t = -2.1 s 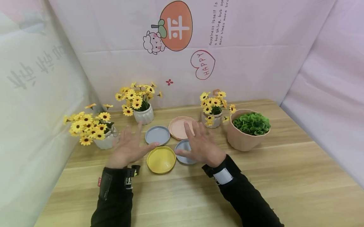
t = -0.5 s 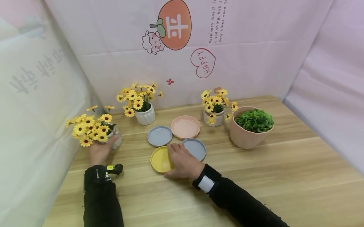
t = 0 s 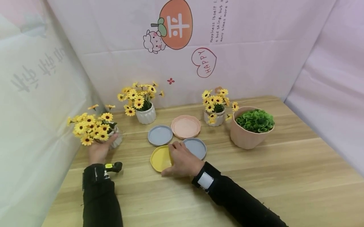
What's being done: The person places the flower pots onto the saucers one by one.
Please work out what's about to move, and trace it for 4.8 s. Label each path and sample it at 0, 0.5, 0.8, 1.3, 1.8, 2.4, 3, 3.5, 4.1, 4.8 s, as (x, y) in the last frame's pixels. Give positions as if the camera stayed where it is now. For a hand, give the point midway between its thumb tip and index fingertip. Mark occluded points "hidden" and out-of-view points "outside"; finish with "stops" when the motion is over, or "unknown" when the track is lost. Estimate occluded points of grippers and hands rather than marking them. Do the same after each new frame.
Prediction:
white pot of yellow daisies: (102, 131) (102, 131) (103, 131) (104, 133) (106, 135) (111, 137) (117, 137) (122, 138) (131, 138) (136, 138)
left hand: (114, 130) (116, 130) (118, 131) (117, 131) (118, 137) (122, 140) (124, 141) (131, 142) (140, 144) (143, 141)

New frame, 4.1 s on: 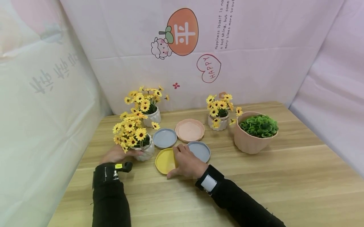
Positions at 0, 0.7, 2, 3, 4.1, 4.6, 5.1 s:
white pot of yellow daisies: (137, 139) (142, 139) (160, 145) (164, 148) (163, 148) (161, 149) (156, 148)
yellow saucer: (168, 161) (168, 161) (168, 161) (168, 161) (166, 170) (165, 171) (161, 170)
left hand: (145, 145) (148, 143) (164, 150) (169, 153) (159, 160) (166, 159) (166, 157)
right hand: (173, 162) (173, 162) (172, 163) (172, 152) (175, 163) (174, 155) (168, 156)

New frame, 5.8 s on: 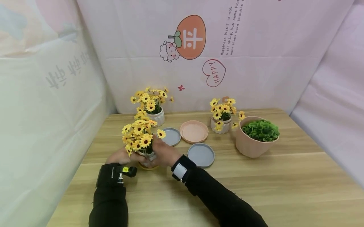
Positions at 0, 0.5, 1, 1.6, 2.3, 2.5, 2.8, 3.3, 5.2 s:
white pot of yellow daisies: (143, 144) (134, 138) (128, 133) (126, 131) (129, 131) stops
yellow saucer: (149, 163) (141, 159) (135, 153) (133, 151) (137, 148) stops
blue-grey saucer: (169, 137) (169, 137) (169, 137) (169, 137) (169, 137) (169, 137) (172, 137) (176, 141) (186, 160)
left hand: (152, 151) (143, 148) (132, 144) (126, 143) (133, 142) (132, 153) (150, 150) (160, 125) unknown
right hand: (154, 149) (145, 145) (138, 140) (135, 139) (148, 142) (162, 136) (171, 136) (174, 144) (188, 167)

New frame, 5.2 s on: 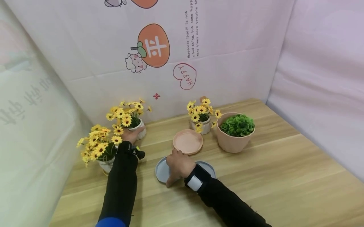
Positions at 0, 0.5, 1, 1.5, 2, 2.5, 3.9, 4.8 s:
white ribbed pot of yellow daisies: hidden (134, 121) (137, 123) (139, 126) (140, 129) (142, 133) (144, 141) (145, 145)

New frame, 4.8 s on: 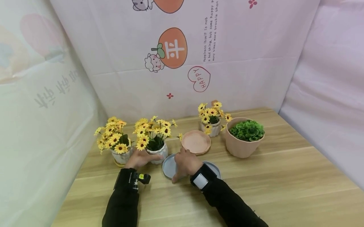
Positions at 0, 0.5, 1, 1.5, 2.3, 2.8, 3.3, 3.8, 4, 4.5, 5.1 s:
white ribbed pot of yellow daisies: (155, 141) (155, 140) (155, 140) (155, 140) (154, 139) (155, 138) (159, 138) (164, 140) (168, 142) (173, 145) (175, 148)
left hand: (160, 150) (159, 151) (160, 149) (159, 150) (159, 150) (160, 153) (163, 143) (167, 147) (170, 152) (179, 151) (182, 153)
right hand: (179, 174) (179, 173) (179, 173) (179, 173) (179, 173) (179, 172) (179, 171) (177, 157) (178, 154) (183, 154) (185, 157)

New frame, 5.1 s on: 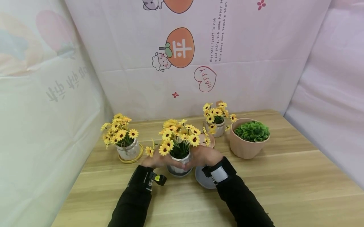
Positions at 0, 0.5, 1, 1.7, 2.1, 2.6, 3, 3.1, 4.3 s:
white ribbed pot of yellow daisies: (179, 146) (179, 148) (179, 148) (177, 148) (176, 146) (172, 141) (171, 138) (169, 137) (165, 129)
blue-grey saucer: (180, 170) (180, 170) (180, 170) (177, 171) (176, 169) (172, 164) (171, 160) (170, 159) (165, 150)
left hand: (186, 151) (188, 155) (190, 161) unknown
right hand: (189, 156) (190, 159) (188, 157) (186, 166) (185, 164) (181, 158) (178, 153) (177, 151) (173, 144)

